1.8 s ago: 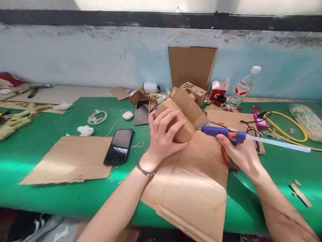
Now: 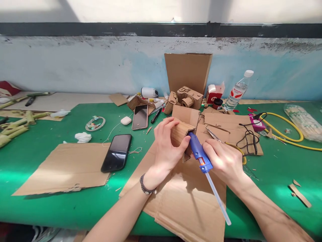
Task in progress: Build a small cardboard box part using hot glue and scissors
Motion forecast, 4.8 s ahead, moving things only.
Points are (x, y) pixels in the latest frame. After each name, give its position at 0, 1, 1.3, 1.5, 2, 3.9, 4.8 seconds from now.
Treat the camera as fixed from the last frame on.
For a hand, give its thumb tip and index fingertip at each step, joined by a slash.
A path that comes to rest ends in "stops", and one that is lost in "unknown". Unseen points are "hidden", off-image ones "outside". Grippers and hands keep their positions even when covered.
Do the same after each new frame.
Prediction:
folded cardboard box part: (183, 126) (166, 116) (186, 128) (195, 134) (194, 134) (179, 129) (180, 130)
blue hot glue gun: (199, 152) (194, 156) (194, 168) stops
left hand: (187, 134)/(179, 123) (175, 130)/(166, 118) (193, 149)/(187, 132) (201, 164)/(198, 146) (201, 164)/(198, 147) (159, 124)/(161, 109) unknown
right hand: (203, 147)/(204, 150) (202, 164)/(196, 150) (208, 151)/(204, 142) (215, 143)/(218, 155) (214, 142)/(216, 157) (196, 153)/(192, 140) (194, 154)/(189, 135)

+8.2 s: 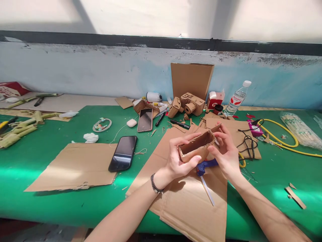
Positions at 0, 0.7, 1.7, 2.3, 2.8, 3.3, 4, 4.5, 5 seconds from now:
folded cardboard box part: (198, 147) (199, 156) (199, 162) (201, 157) (200, 149) (199, 143) (195, 134) (197, 131) (199, 126)
left hand: (201, 157)/(189, 142) (202, 200)/(206, 134) (203, 189)/(207, 134) (199, 176)/(205, 132) (203, 174)/(199, 125) (203, 154)/(193, 131) (184, 131)/(177, 121) (194, 139)/(189, 129) (195, 145)/(189, 122)
right hand: (206, 146)/(210, 137) (208, 147)/(208, 138) (204, 148)/(203, 140) (204, 153)/(203, 139) (206, 152)/(205, 132) unknown

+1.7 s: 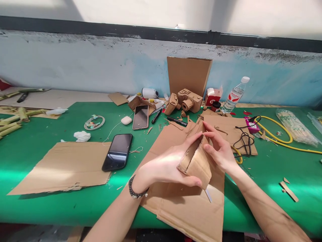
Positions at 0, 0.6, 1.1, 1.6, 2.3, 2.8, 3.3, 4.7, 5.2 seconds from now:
folded cardboard box part: (196, 160) (198, 155) (197, 147) (197, 140) (192, 131) (195, 129) (197, 123) (195, 127) (196, 127)
left hand: (200, 187)/(205, 131) (197, 174)/(203, 130) (200, 172)/(197, 122) (201, 152)/(190, 128) (181, 129)/(174, 119) (192, 137)/(186, 126) (193, 143)/(187, 119) (183, 137)/(187, 123) (182, 138)/(187, 124)
right hand: (202, 145)/(201, 137) (201, 151)/(201, 137) (203, 150)/(202, 129) unknown

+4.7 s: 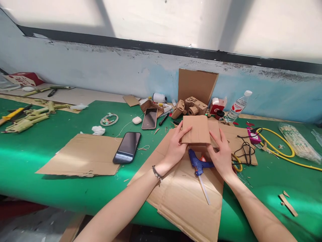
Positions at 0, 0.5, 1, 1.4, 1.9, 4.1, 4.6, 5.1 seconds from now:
folded cardboard box part: (199, 132) (200, 132) (198, 132) (200, 133) (200, 133) (196, 140) stops
left hand: (187, 140)/(192, 128) (186, 141)/(192, 128) (184, 142)/(191, 128) (186, 144)/(194, 129) (186, 144)/(193, 129) (191, 143)/(182, 118) unknown
right hand: (209, 144)/(209, 132) (211, 146)/(211, 133) (208, 143)/(212, 131) (211, 144)/(211, 132) (211, 144)/(211, 132) (203, 157)/(194, 149) (203, 155)/(195, 147) (204, 154)/(196, 147)

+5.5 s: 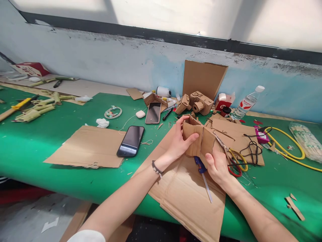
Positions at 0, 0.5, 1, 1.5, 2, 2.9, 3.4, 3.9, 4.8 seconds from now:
folded cardboard box part: (198, 138) (198, 137) (197, 138) (196, 137) (196, 138) (193, 140) (192, 138) (206, 135) (192, 126)
left hand: (199, 134)/(188, 118) (198, 136)/(187, 117) (197, 136)/(188, 118) (196, 134)/(187, 116) (196, 134)/(187, 116) (191, 130)/(191, 123) (190, 130)/(190, 123) (205, 148)/(191, 115) (192, 127)/(175, 106)
right hand: (206, 153)/(200, 152) (204, 154)/(200, 155) (202, 154)/(200, 156) (202, 154)/(197, 145) (203, 150)/(195, 142) (196, 163)/(197, 137) (192, 160)/(195, 137) (226, 154)/(212, 148) (251, 133)/(234, 134)

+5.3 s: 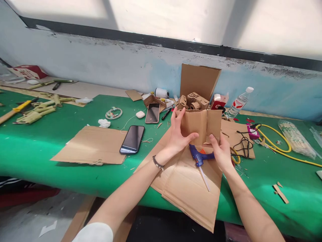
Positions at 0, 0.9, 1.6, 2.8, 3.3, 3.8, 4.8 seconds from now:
folded cardboard box part: (201, 126) (204, 132) (206, 133) (206, 134) (205, 133) (206, 135) (181, 140)
right hand: (210, 135)/(207, 131) (215, 138)/(210, 139) (218, 138)/(212, 139) (216, 139)/(213, 134) (215, 142)/(211, 132) (217, 141)/(207, 140) (187, 134)/(182, 136)

